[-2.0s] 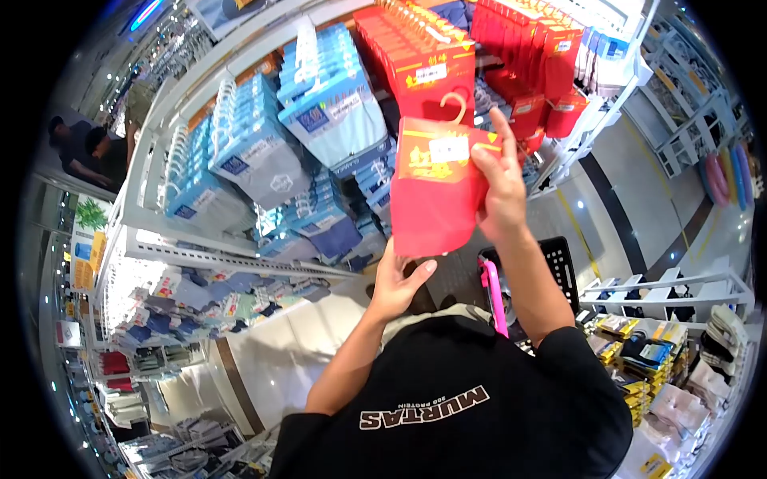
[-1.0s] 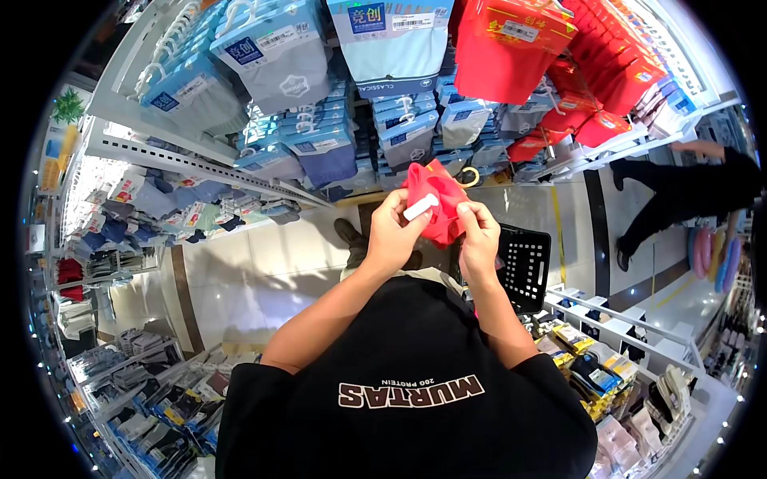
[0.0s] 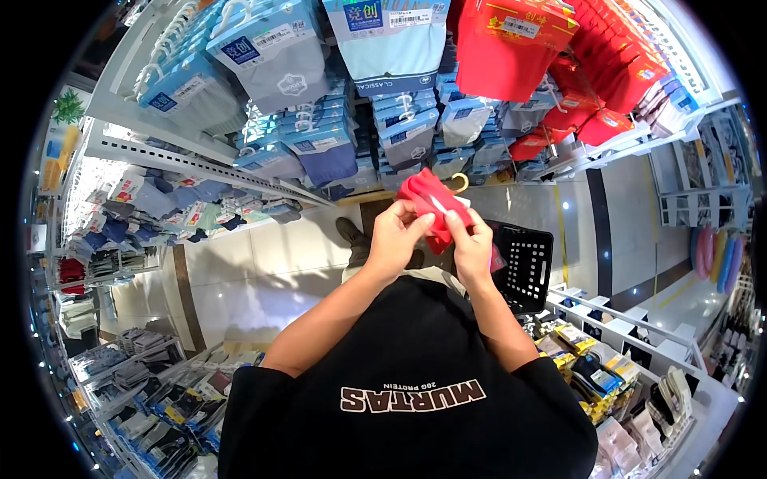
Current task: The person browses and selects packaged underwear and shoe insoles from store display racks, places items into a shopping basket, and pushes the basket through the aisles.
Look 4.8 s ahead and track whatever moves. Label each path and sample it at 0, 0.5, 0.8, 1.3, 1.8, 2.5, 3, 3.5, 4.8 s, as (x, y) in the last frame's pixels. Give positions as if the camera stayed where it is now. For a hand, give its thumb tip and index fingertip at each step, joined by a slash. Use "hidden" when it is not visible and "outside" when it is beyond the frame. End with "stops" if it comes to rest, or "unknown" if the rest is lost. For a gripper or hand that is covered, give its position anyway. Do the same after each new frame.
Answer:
red underwear pack with hanger: (435, 206) (436, 201) (432, 197) (486, 172) (524, 58) (518, 63) stops
black wheeled shopping basket with pink handle: (519, 267) (519, 267) (519, 267) (519, 267) (519, 267) (549, 288) (569, 295) (601, 284) (630, 244)
left hand: (430, 216)/(429, 204) (397, 197)/(422, 187) (391, 201)/(404, 192) (407, 227)/(412, 228) (404, 240)/(408, 242) (438, 246)/(438, 248) (468, 250)/(468, 251) (513, 261)/(510, 263) (654, 88)/(646, 75)
right hand: (451, 211)/(446, 204) (465, 213)/(460, 200) (439, 227)/(456, 199) (514, 182)/(544, 151) (570, 41)/(575, 29) (478, 266)/(508, 241) (521, 271)/(532, 252) (571, 265)/(576, 253) (640, 236)/(639, 237)

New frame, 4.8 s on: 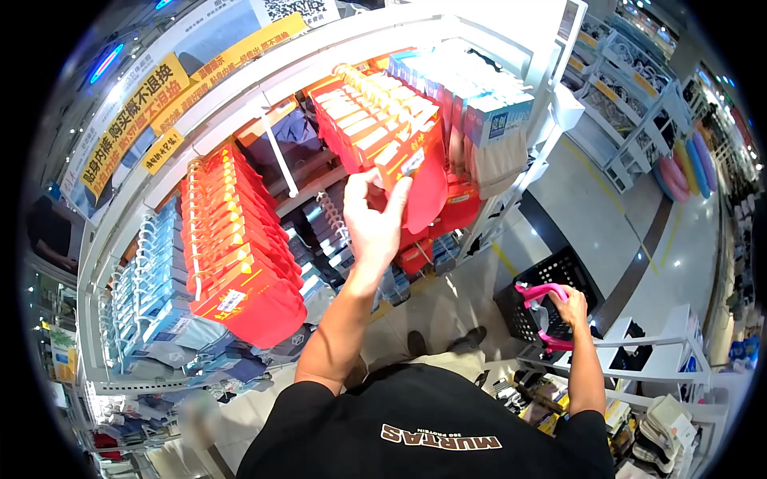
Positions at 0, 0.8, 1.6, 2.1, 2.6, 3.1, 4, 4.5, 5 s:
red underwear pack with hanger: (415, 180) (475, 290) (448, 287) (450, 298) (437, 296) (447, 291) (442, 271) (414, 191) (408, 181)
black wheeled shopping basket with pink handle: (548, 303) (506, 299) stops
left hand: (407, 181)/(390, 172) (445, 250)/(458, 254) (433, 285)/(442, 285) (437, 293)/(445, 294) (427, 291)/(432, 296) (412, 293)/(428, 287) (417, 298)/(416, 298) (415, 303)/(418, 306) (411, 305)/(413, 309)
right hand: (553, 293)/(556, 290) (512, 262)/(519, 229) (443, 311)/(450, 286) (471, 288)/(456, 289) (443, 297)/(440, 288) (452, 293)/(453, 282) (465, 266)/(471, 238) (431, 150)/(428, 132) (523, 120)/(545, 106)

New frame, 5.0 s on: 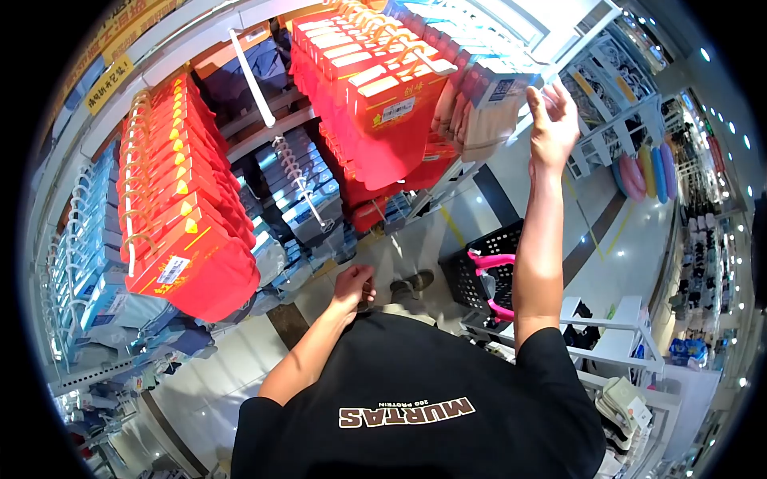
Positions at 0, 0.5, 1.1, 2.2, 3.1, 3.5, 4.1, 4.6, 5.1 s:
beige underwear pack with blue header: (495, 113) (493, 112) (443, 221) (416, 242) (416, 248) (412, 252) (412, 247) (495, 185) (503, 112)
left hand: (370, 268)/(371, 272) (370, 267)/(373, 271) (424, 260)/(424, 245) (399, 254)/(407, 243) (408, 267)/(410, 259) (412, 267)/(409, 259) (393, 265)/(404, 253) (394, 274)/(397, 280) (377, 275)/(382, 278)
right hand: (530, 92)/(553, 85) (529, 96)/(527, 85) (476, 212)/(488, 188) (438, 248)/(423, 240) (432, 253)/(421, 256) (414, 270)/(413, 268) (423, 262)/(423, 257) (525, 192)/(555, 170) (543, 96)/(531, 84)

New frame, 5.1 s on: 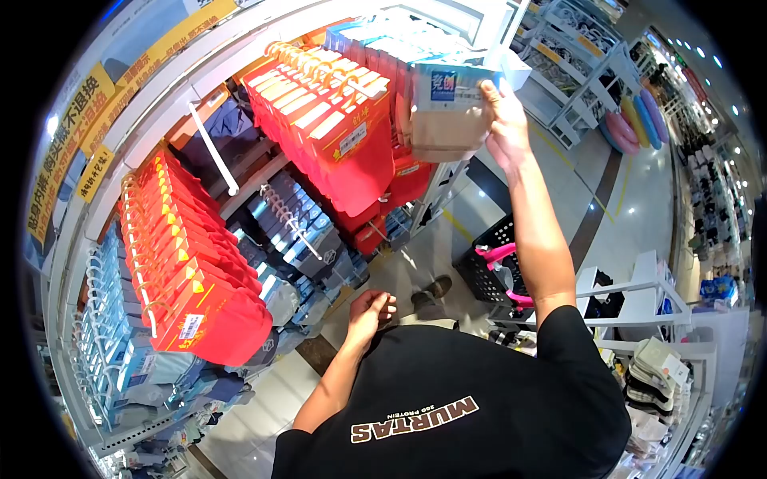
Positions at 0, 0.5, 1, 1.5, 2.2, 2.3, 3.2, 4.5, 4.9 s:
black wheeled shopping basket with pink handle: (495, 263) (495, 263) (558, 251) (579, 241) (583, 214) (581, 205) (566, 160) (565, 146) (561, 160)
left hand: (383, 294)/(389, 295) (401, 292)/(404, 296) (496, 276)/(491, 278) (543, 252)/(547, 246) (568, 237)/(565, 233) (572, 232)/(569, 228) (583, 199)/(582, 196) (544, 215)/(534, 212) (540, 208)/(532, 208)
right hand: (489, 81)/(477, 73) (511, 215)/(515, 212) (538, 269)/(546, 270) (553, 260)/(557, 256) (580, 238)/(579, 236) (583, 233)/(582, 230) (589, 195)/(591, 192) (584, 171)/(584, 171) (578, 170)/(578, 172)

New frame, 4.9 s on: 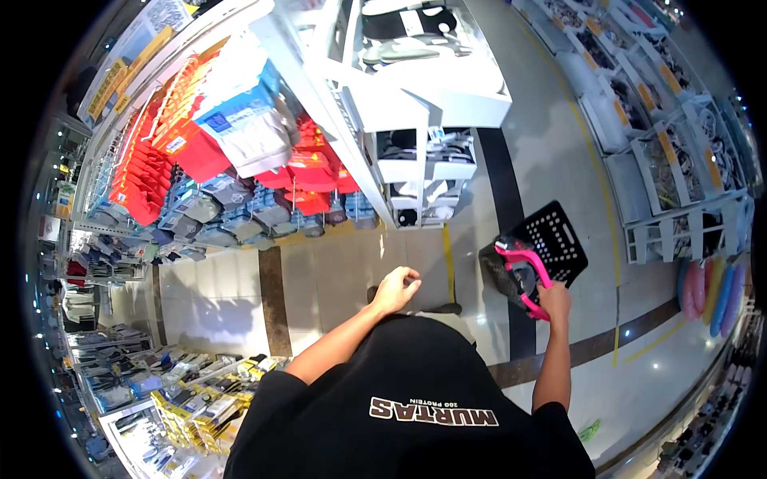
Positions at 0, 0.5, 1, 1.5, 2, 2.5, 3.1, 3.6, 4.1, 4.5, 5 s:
black wheeled shopping basket with pink handle: (535, 256) (511, 273) (491, 278) (484, 279) stops
bundle of white and blue insoles: (440, 74) (440, 74) (440, 74) (440, 74) (440, 74) (440, 74) (440, 74) (437, 76) (468, 50) (507, 117) (319, 248)
left hand: (419, 284)/(416, 277) (303, 205)/(299, 198) (240, 178)/(241, 165) (239, 190)/(236, 171) (174, 157)/(167, 154) (211, 189)/(215, 187) (312, 271)/(314, 269) (321, 266)/(323, 267) (339, 248)/(341, 248) (341, 251)/(345, 249) (293, 250)/(318, 248)
right hand: (541, 284)/(545, 287) (490, 283)/(499, 287) (455, 284)/(466, 285) (438, 286)/(450, 290) (429, 289)/(446, 282) (431, 275)/(451, 263) (460, 82)/(493, 58) (461, 83)/(475, 65) (513, 37)/(509, 37) (548, 152)/(532, 139) (305, 277)/(314, 265)

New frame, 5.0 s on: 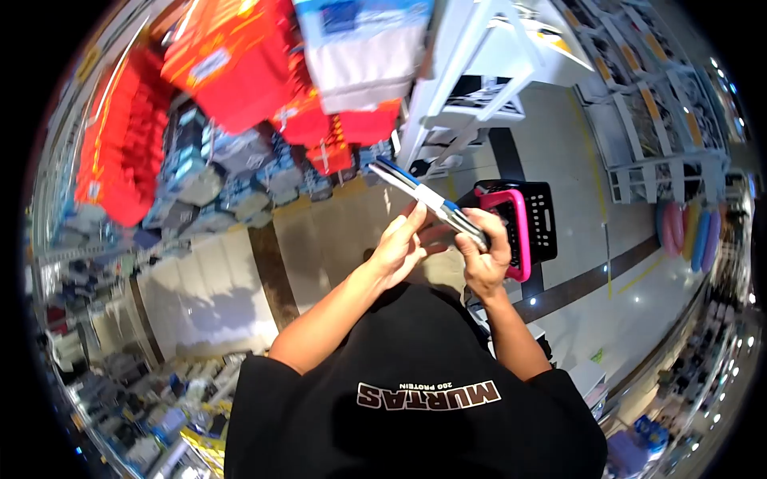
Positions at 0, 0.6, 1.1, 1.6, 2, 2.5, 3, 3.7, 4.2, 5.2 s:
black wheeled shopping basket with pink handle: (515, 225) (515, 225) (515, 225) (515, 225) (515, 225) (515, 225) (515, 225) (515, 225) (513, 225) (535, 232)
bundle of white and blue insoles: (430, 201) (318, 234) (329, 234) (322, 237) (325, 250) (340, 228) (619, 98) (545, 28) hidden hidden
left hand: (419, 206)/(436, 202) (328, 238)/(324, 221) (330, 232)/(349, 227) (331, 226)/(334, 225) (319, 238)/(334, 239) (333, 223)/(353, 223) (347, 252)/(354, 251) (325, 262)/(331, 261) (430, 233)/(429, 231) (563, 210)/(561, 204)
right hand: (455, 236)/(472, 219) (359, 266)/(357, 255) (368, 253)/(368, 258) (356, 264)/(360, 251) (351, 276)/(351, 261) (365, 259)/(367, 235) (632, 146)/(640, 136) (566, 47)/(583, 47) (516, 247)/(520, 253) (564, 228)/(563, 237)

